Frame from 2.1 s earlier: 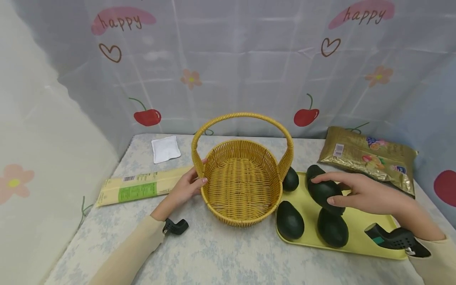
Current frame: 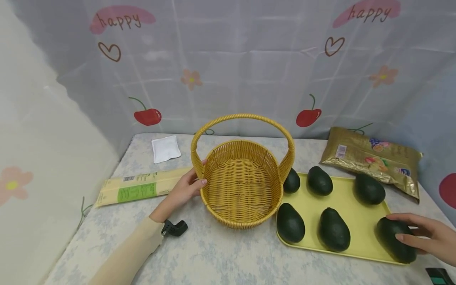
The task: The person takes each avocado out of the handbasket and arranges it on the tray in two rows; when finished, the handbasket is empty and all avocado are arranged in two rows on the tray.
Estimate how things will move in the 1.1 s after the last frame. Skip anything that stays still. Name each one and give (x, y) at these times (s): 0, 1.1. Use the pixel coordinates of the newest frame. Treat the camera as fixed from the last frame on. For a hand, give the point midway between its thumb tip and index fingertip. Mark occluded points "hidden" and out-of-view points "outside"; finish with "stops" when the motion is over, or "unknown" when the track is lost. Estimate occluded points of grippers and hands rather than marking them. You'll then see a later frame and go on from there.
right hand: (390, 224) (392, 212)

